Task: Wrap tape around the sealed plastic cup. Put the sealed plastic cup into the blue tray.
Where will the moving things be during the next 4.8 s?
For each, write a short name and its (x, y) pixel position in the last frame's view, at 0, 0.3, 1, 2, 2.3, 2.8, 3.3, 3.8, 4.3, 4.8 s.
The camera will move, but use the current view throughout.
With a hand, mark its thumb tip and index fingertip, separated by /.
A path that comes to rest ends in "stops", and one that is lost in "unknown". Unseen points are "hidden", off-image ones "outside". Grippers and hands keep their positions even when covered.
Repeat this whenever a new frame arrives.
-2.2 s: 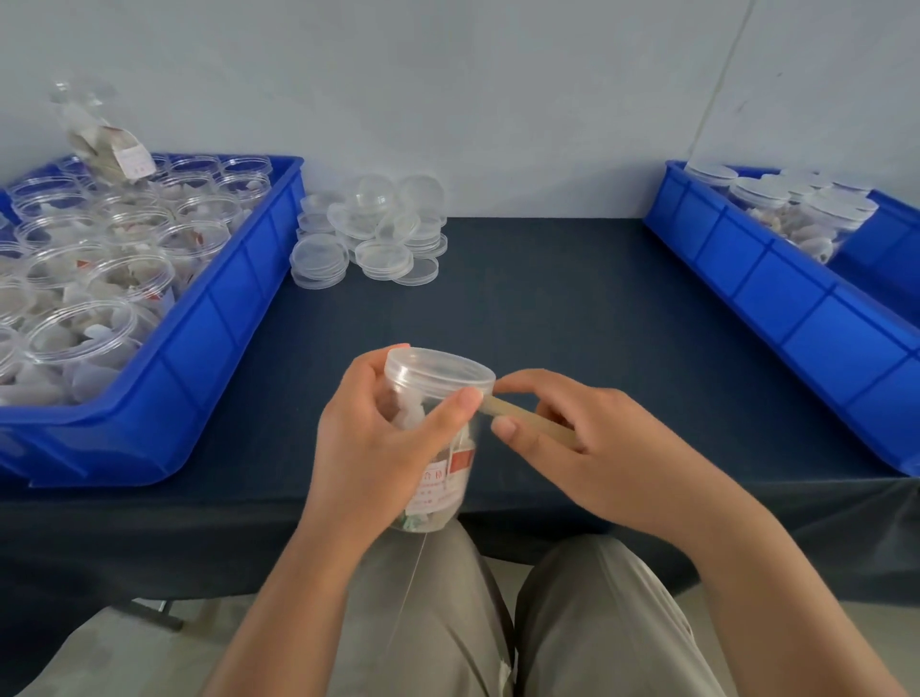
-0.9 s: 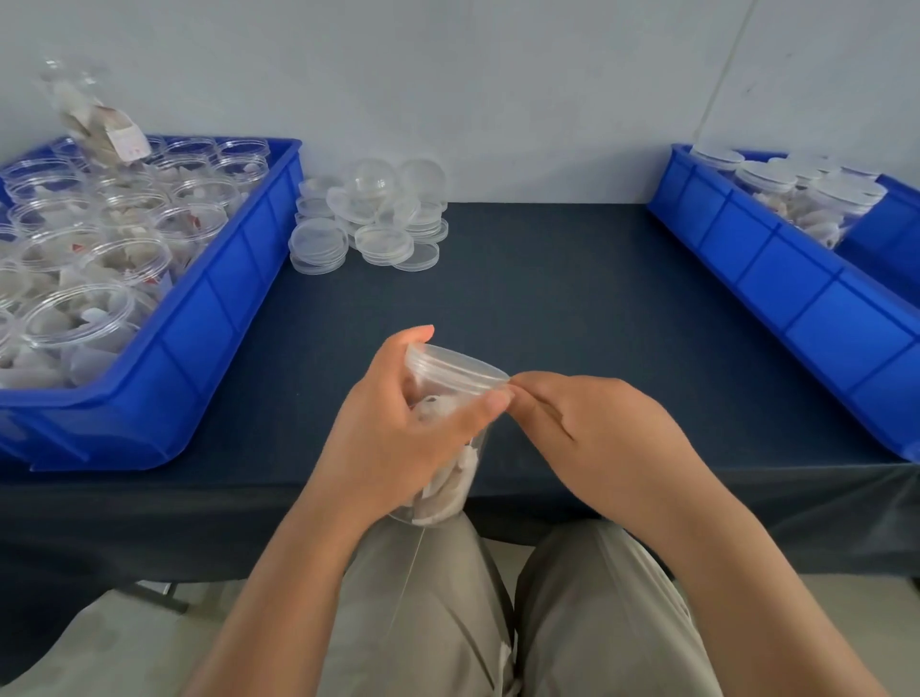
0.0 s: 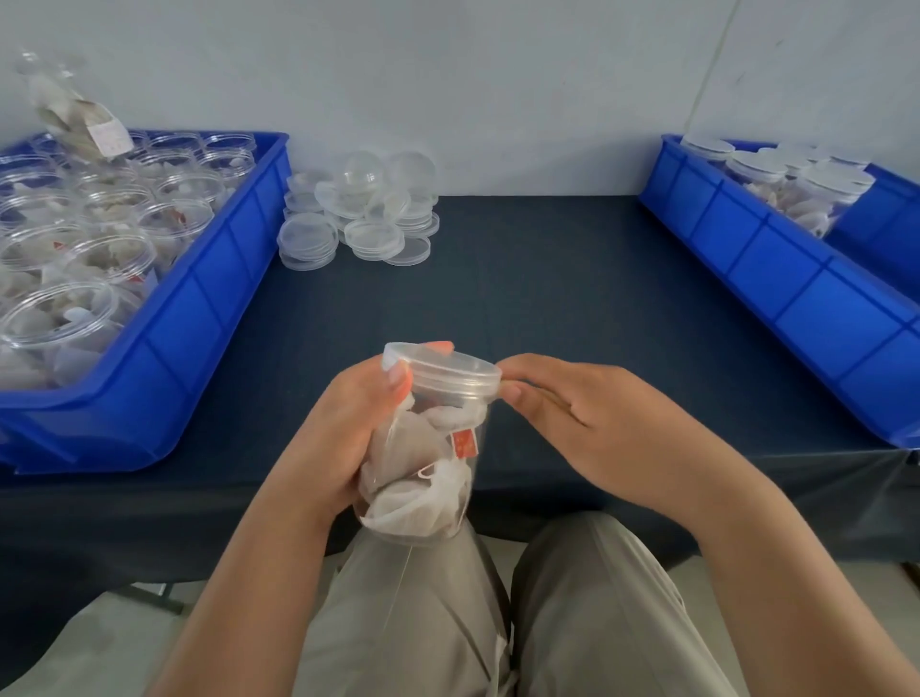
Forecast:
clear lidded plastic cup of tea bags: (428, 443) (447, 428) (432, 422) (429, 427) (424, 426) (448, 467) (465, 447) (662, 219) hidden hidden
yellowish roll of clear tape: hidden hidden (541, 392) (556, 361) (549, 364) stops
left hand: (411, 356)/(441, 347) (498, 414)/(426, 325) (492, 411)/(422, 315) (467, 404)/(410, 331) (463, 402)/(404, 325) (464, 392)/(421, 319) (520, 434)/(457, 292) (463, 336)/(435, 303) unknown
right hand: (509, 379)/(485, 376) (506, 373)/(493, 382) (514, 396)/(490, 398) (496, 375)/(489, 321) (486, 356)/(474, 333) (509, 371)/(468, 353) (497, 409)/(479, 358) (693, 213)/(705, 145) unknown

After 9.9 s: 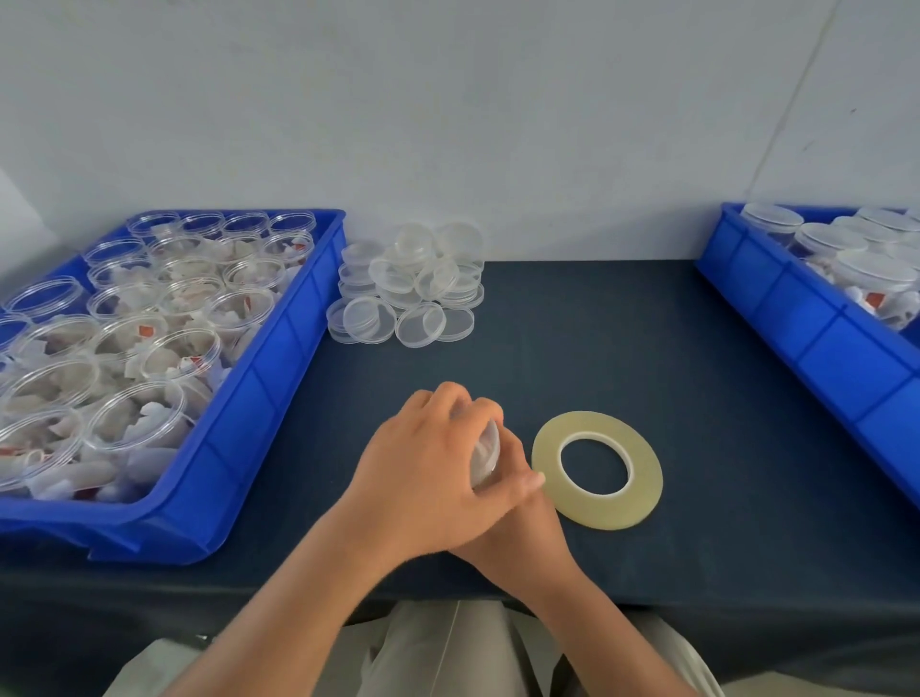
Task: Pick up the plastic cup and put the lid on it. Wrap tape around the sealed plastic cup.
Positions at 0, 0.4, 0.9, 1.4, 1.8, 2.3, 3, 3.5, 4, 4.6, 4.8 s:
yellowish roll of clear tape: (597, 469) (597, 469) (597, 469) (597, 469) (597, 469) (597, 469) (592, 464) (588, 481) (591, 495) (583, 499) (579, 485)
clear plastic cup of tea bags: (469, 469) (460, 467) (472, 480) (465, 479) (477, 465) (482, 457) (465, 459) (460, 450) stops
round translucent plastic lid: (460, 443) (456, 435) (472, 452) (457, 449) (468, 431) (475, 427) (460, 425) stops
left hand: (537, 472)/(500, 427) (482, 490)/(496, 377) (521, 492)/(519, 487) (553, 476)/(491, 398) (526, 451)/(520, 417) (519, 440)/(497, 389) (502, 453)/(486, 395) (568, 495)/(544, 427) (541, 460)/(549, 455) (545, 498)/(547, 498) (513, 473)/(517, 480)
right hand: (423, 504)/(458, 440) (431, 516)/(462, 433) (431, 526)/(442, 458) (424, 507)/(443, 452) (429, 513)/(472, 431) (438, 499)/(485, 425) (556, 515)/(573, 451) (576, 538)/(587, 516) (559, 583)/(585, 536) (575, 521)/(547, 497) (574, 511)/(548, 518)

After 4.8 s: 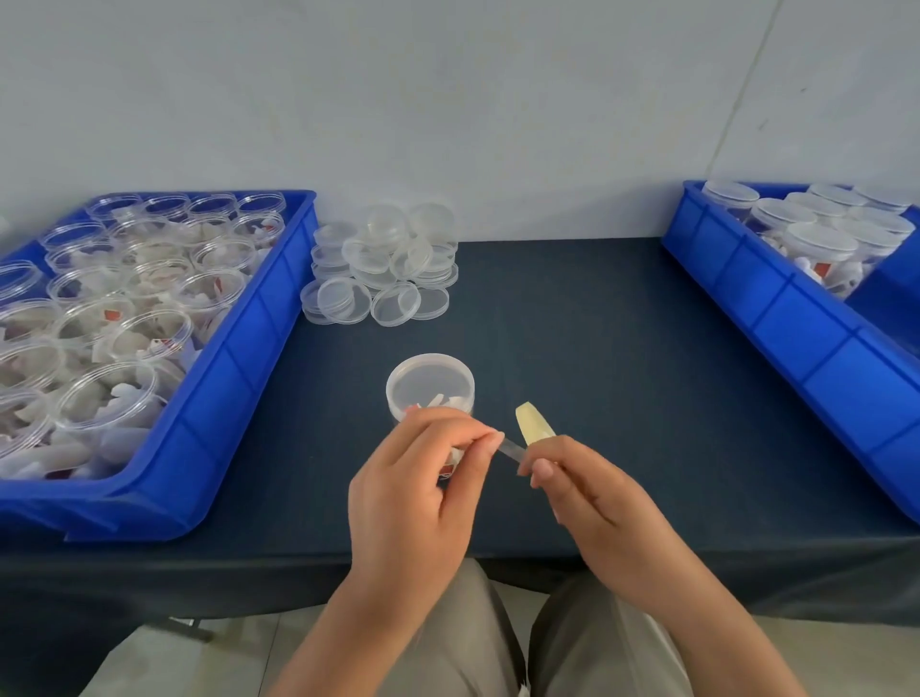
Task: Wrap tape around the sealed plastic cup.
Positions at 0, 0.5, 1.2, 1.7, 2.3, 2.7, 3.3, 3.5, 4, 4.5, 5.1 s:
yellowish roll of clear tape: (549, 448) (550, 429) (532, 424) (533, 424) hidden hidden (573, 451) (563, 451) (551, 475) hidden hidden
clear plastic cup of tea bags: (431, 414) (435, 411) (450, 444) (453, 444) (442, 470) (440, 490) (458, 482) (463, 472) (450, 473) (454, 494) (462, 478)
round translucent plastic lid: (430, 387) (434, 381) (457, 391) (458, 392) (454, 409) (452, 416) (476, 412) (484, 415) (461, 409) (470, 421) (479, 411)
left hand: (482, 430)/(487, 438) (480, 428)/(402, 369) (496, 438)/(440, 361) (496, 425)/(444, 368) (447, 411)/(439, 386) (430, 413)/(448, 405) (431, 394)/(454, 390) (433, 391)/(462, 379) (480, 416)/(439, 374) (450, 404)/(473, 423) (440, 391)/(463, 394)
right hand: (541, 465)/(518, 473) (523, 435)/(525, 458) (499, 419)/(526, 455) (498, 423)/(519, 454) (519, 425)/(501, 440) (531, 427)/(509, 427) (525, 430)/(508, 424) (522, 439)/(517, 433) (534, 449)/(515, 434) (532, 428)/(510, 427) (525, 425)/(507, 424)

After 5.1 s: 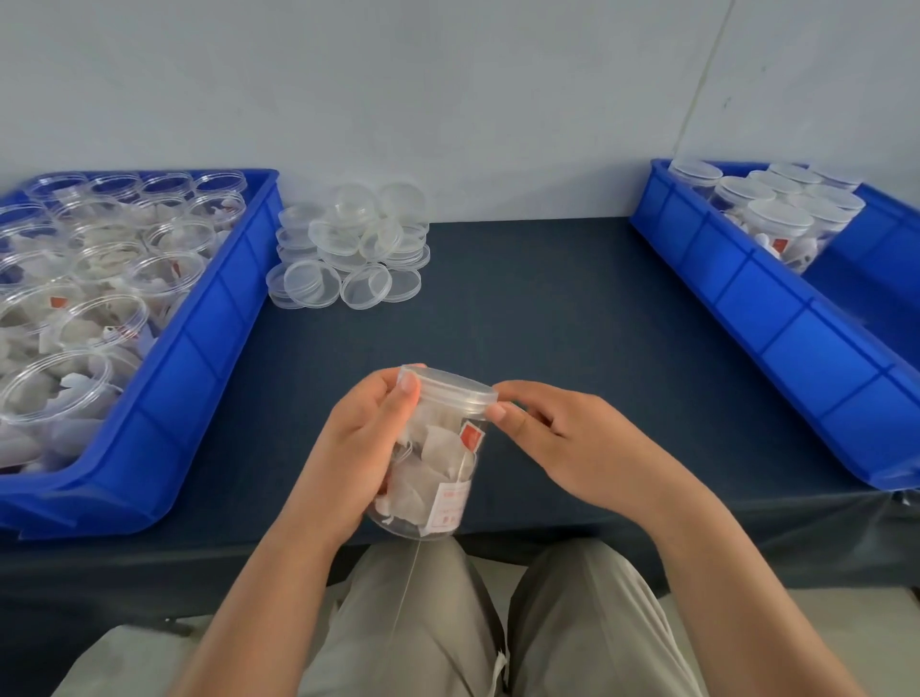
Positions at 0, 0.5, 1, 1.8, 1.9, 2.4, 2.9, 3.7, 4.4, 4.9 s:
yellowish roll of clear tape: hidden hidden (537, 413) (552, 461) (552, 459) (534, 453) (510, 444) (532, 437) (515, 443) (517, 441)
clear plastic cup of tea bags: (433, 454) (429, 458) (413, 471) (428, 471) (430, 469) (428, 453) (414, 469) (433, 482) (433, 469) (401, 481)
round translucent plastic lid: (447, 387) (437, 392) (425, 400) (444, 395) (446, 394) (439, 389) (423, 398) (449, 406) (436, 408) (401, 405)
left hand: (408, 368)/(432, 372) (460, 400)/(418, 355) (414, 390)/(418, 372) (402, 377)/(435, 382) (402, 377)/(434, 391) (455, 406)/(431, 362) (419, 394)/(414, 368) (406, 388)/(439, 367) (448, 423)/(426, 365) (387, 391)/(399, 370)
right hand: (494, 399)/(478, 400) (479, 405)/(472, 410) (511, 416)/(486, 411) (480, 410)/(453, 401) (481, 416)/(461, 398) (461, 414)/(462, 398) (483, 423)/(469, 406) (473, 448)/(472, 405) (457, 465)/(471, 403) (484, 450)/(466, 466)

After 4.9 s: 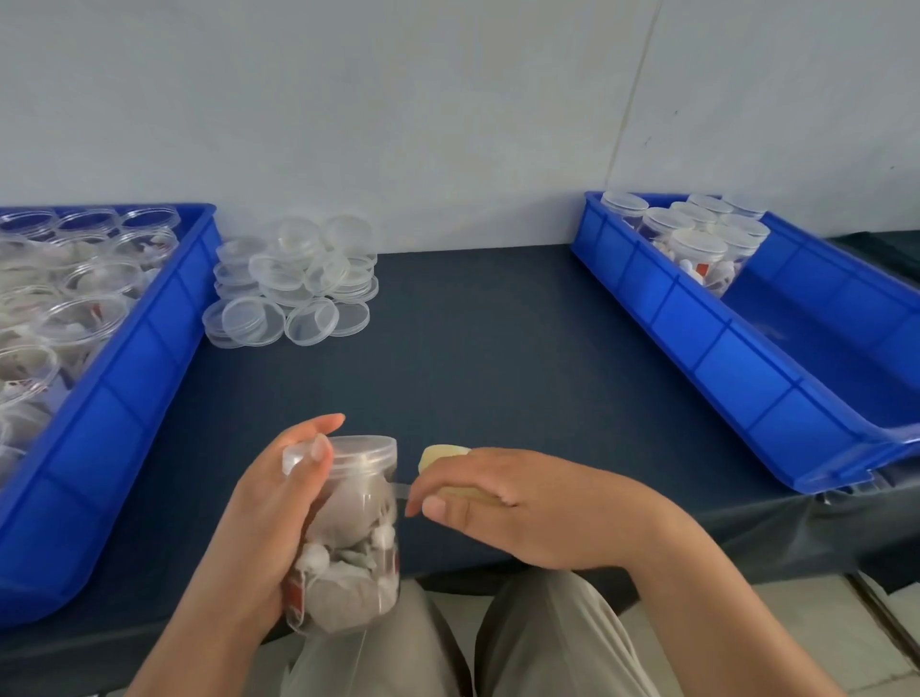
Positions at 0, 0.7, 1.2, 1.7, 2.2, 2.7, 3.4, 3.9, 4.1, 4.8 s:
yellowish roll of clear tape: (463, 481) (443, 453) (467, 440) (449, 473) (448, 466) (453, 482) (490, 444) (498, 437) (515, 402) (474, 434)
clear plastic cup of tea bags: (342, 536) (351, 535) (334, 526) (349, 544) (356, 516) (352, 520) (366, 532) (361, 483) (379, 504) (362, 512)
round translucent plastic lid: (341, 454) (355, 449) (345, 448) (359, 466) (350, 450) (354, 456) (371, 460) (367, 446) (379, 465) (346, 445)
left hand: (321, 443)/(340, 414) (315, 414)/(364, 415) (330, 433)/(353, 412) (323, 486)/(387, 438) (389, 496)/(346, 403) (397, 495)/(341, 385) (417, 491)/(377, 406) (426, 461)/(366, 420) (446, 502)/(374, 437) (386, 467)/(350, 415)
right hand: (429, 495)/(413, 512) (418, 470)/(414, 488) (433, 459)/(431, 478) (413, 483)/(413, 494) (408, 461)/(415, 483) (407, 486)/(409, 496) (431, 465)/(421, 473) (429, 444)/(431, 455) (456, 431)/(448, 415) (423, 459)/(421, 420)

